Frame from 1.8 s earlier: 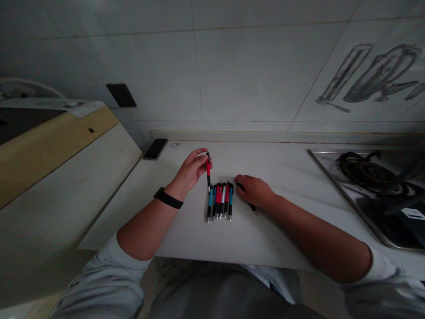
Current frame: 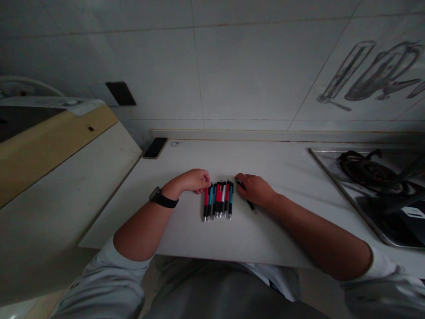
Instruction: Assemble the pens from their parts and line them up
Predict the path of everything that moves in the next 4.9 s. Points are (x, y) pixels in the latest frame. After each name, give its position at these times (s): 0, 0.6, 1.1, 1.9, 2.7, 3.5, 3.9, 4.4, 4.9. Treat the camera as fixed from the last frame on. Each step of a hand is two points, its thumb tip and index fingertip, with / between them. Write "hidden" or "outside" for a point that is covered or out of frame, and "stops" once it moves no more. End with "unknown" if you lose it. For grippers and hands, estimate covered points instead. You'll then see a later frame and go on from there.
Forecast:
blue pen barrel: (241, 185) (240, 194) (236, 180) (218, 174) (224, 171) stops
black pen grip with refill: (252, 206) (245, 208) (235, 195) (229, 174) (234, 172) stops
left hand: (211, 188)/(209, 185) (213, 180)/(211, 179) (234, 192)/(242, 188) (224, 177)/(222, 174) (220, 169)/(222, 172) (219, 171)/(219, 170) stops
right hand: (239, 186)/(236, 181) (237, 184)/(233, 178) (237, 174)/(235, 173) (233, 177)/(233, 175) (236, 171)/(235, 178) (235, 173)/(234, 171) stops

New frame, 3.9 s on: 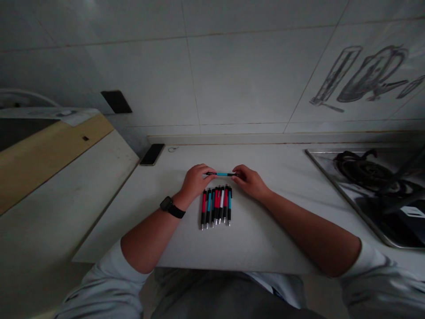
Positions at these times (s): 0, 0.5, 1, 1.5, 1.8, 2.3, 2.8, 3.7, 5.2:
blue pen barrel: (218, 175) (218, 174) (218, 174) (218, 175) (215, 174) (212, 172) (212, 176) (205, 170) (158, 186)
black pen grip with refill: (233, 175) (234, 174) (234, 175) (233, 175) (238, 173) (243, 170) stops
left hand: (216, 175)/(216, 175) (217, 176)/(216, 175) (217, 176)/(216, 175) (216, 176)/(216, 175) (214, 175)/(215, 174) (211, 174)/(212, 173) (211, 177)/(212, 177) (205, 172)/(205, 170) (167, 188)/(159, 186)
right hand: (233, 177)/(233, 174) (233, 177)/(234, 175) (233, 179)/(233, 177) (234, 178)/(233, 179) (237, 175)/(237, 174) (246, 172)/(244, 171) (246, 174)/(245, 173) stops

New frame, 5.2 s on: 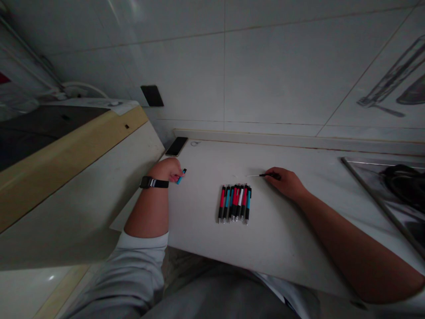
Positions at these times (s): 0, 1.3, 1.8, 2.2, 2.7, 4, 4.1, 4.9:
black pen grip with refill: (264, 175) (251, 174) (235, 159) (227, 157) (229, 160) (232, 162) stops
left hand: (187, 179)/(181, 176) (249, 184)/(248, 180) (234, 167)/(232, 166) (227, 165)/(225, 163) (229, 168)/(227, 165) stops
right hand: (267, 177)/(265, 177) (251, 180)/(253, 179) (250, 177)/(248, 176) (237, 176)/(236, 175) (286, 167)/(284, 167) (286, 165)/(283, 165) stops

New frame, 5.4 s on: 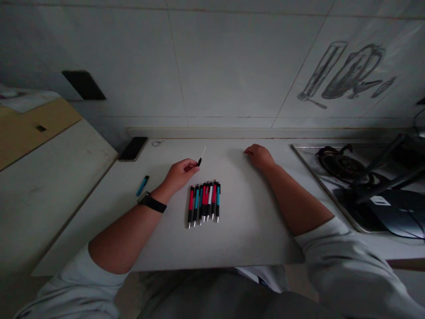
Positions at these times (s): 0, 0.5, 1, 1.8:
black pen grip with refill: (200, 161) (200, 161) (205, 164) (199, 170)
left hand: (199, 169)/(197, 167) (200, 169)/(197, 167) (201, 170)/(202, 168) (203, 172)/(206, 170)
right hand: (249, 153)/(244, 154) (249, 152)/(244, 148) (224, 160)/(223, 155) (213, 167)/(213, 167)

